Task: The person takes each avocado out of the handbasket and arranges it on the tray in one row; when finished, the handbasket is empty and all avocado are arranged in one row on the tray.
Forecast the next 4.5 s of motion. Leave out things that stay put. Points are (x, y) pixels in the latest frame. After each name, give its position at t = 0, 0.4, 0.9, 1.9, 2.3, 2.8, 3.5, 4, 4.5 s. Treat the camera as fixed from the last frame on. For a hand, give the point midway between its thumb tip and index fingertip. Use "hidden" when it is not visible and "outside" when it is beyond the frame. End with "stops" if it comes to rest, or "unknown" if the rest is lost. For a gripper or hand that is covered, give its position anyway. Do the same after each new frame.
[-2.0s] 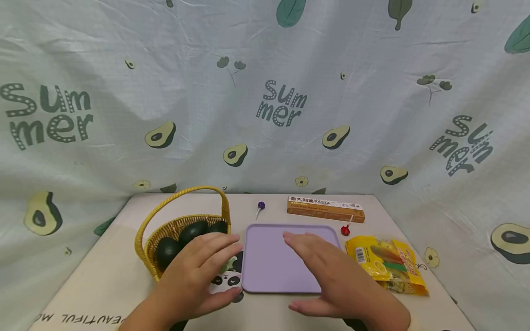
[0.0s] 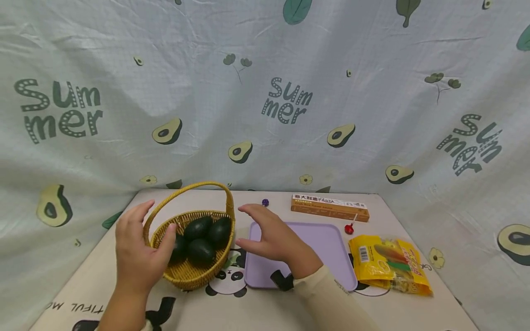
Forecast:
dark green avocado: (219, 232) (219, 232) (219, 232) (219, 232) (219, 232) (208, 241) (208, 245) (201, 232) (205, 221)
left hand: (159, 214) (151, 219) (147, 226) (145, 236) stops
right hand: (234, 224) (223, 222) (214, 218) (206, 225) (202, 225) (198, 235) (198, 248) (194, 236) (198, 226)

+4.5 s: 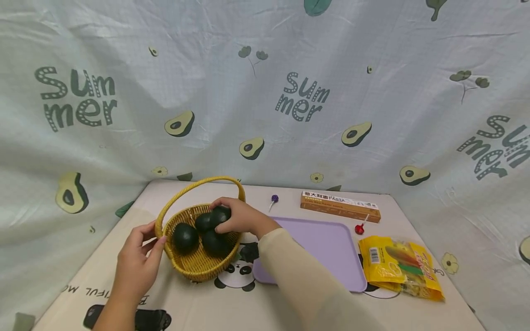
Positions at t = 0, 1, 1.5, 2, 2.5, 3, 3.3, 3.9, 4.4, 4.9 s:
dark green avocado: (220, 217) (246, 221) (258, 231) (262, 239) (266, 243) (266, 243) (265, 245) stops
right hand: (209, 220) (237, 220) (249, 231) (255, 238) (258, 243) (257, 241) (258, 235) (254, 228) (242, 224) (232, 223)

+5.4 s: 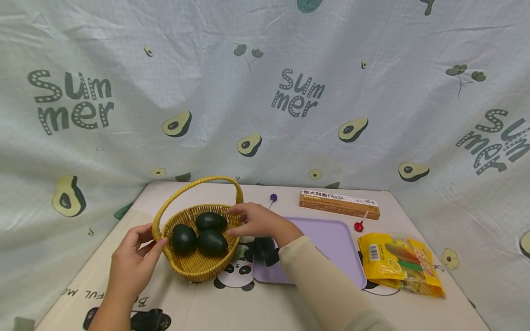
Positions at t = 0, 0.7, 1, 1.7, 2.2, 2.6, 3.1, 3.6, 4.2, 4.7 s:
dark green avocado: (212, 243) (212, 243) (212, 243) (212, 243) (211, 244) (211, 244) (210, 245) (210, 236) (208, 224) (225, 215)
right hand: (223, 224) (214, 226) (208, 229) (201, 236) (198, 239) (197, 241) (194, 245) (197, 233) (197, 224) (215, 217)

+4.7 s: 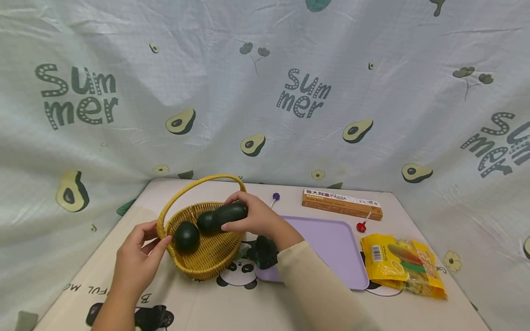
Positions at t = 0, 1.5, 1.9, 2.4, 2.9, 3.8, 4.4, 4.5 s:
dark green avocado: (230, 214) (271, 215) (280, 214) (288, 220) (291, 229) (290, 240) stops
right hand: (220, 216) (259, 205) (266, 211) (275, 217) (278, 226) (281, 239) stops

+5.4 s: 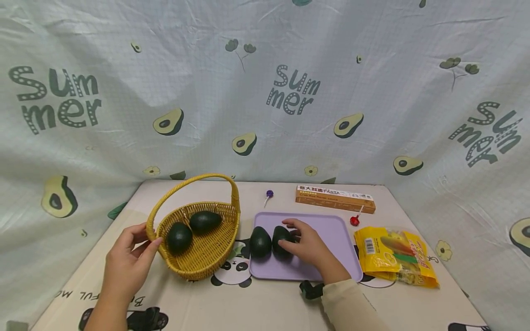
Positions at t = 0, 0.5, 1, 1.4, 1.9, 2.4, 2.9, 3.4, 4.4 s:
right hand: (277, 232) (274, 225) (268, 217) (260, 214) (251, 212) (240, 208) (230, 208) (221, 210) (203, 214)

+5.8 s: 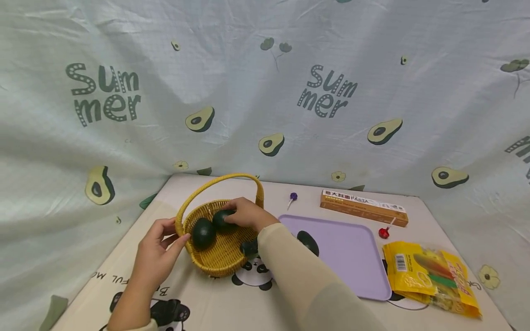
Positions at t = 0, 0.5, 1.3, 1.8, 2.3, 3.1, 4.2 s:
dark green avocado: (226, 221) (227, 220) (227, 217) (229, 210) (238, 208) (256, 210) (289, 208)
right hand: (219, 215) (222, 215) (221, 214) (224, 207) (232, 206) (248, 209) (275, 207)

